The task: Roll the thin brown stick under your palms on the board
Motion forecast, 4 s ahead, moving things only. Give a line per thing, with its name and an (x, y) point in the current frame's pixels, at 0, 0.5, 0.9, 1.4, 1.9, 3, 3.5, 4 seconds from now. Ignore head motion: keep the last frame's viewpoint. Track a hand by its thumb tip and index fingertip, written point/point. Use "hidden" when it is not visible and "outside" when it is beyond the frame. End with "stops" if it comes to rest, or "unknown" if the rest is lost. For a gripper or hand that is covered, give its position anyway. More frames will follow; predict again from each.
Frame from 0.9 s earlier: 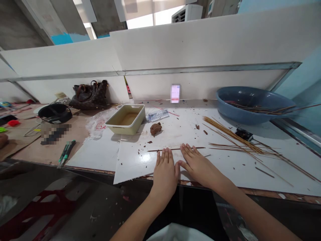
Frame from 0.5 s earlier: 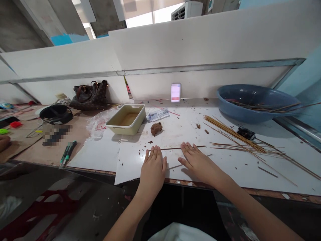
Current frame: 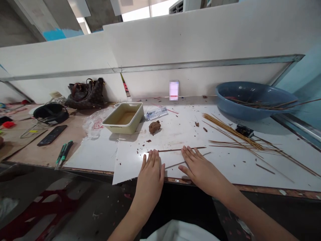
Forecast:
left hand: (161, 163)/(160, 151) (162, 159)/(158, 148) (158, 155)/(151, 139) (156, 168)/(155, 150) (159, 165)/(157, 152) (156, 159)/(156, 148) (158, 165)/(157, 153) (156, 159)/(155, 148)
right hand: (179, 168)/(181, 150) (173, 165)/(178, 148) (172, 161)/(175, 145) (175, 172)/(178, 153) (168, 168)/(169, 151) (158, 162)/(161, 147) (160, 171)/(162, 153) (159, 162)/(162, 147)

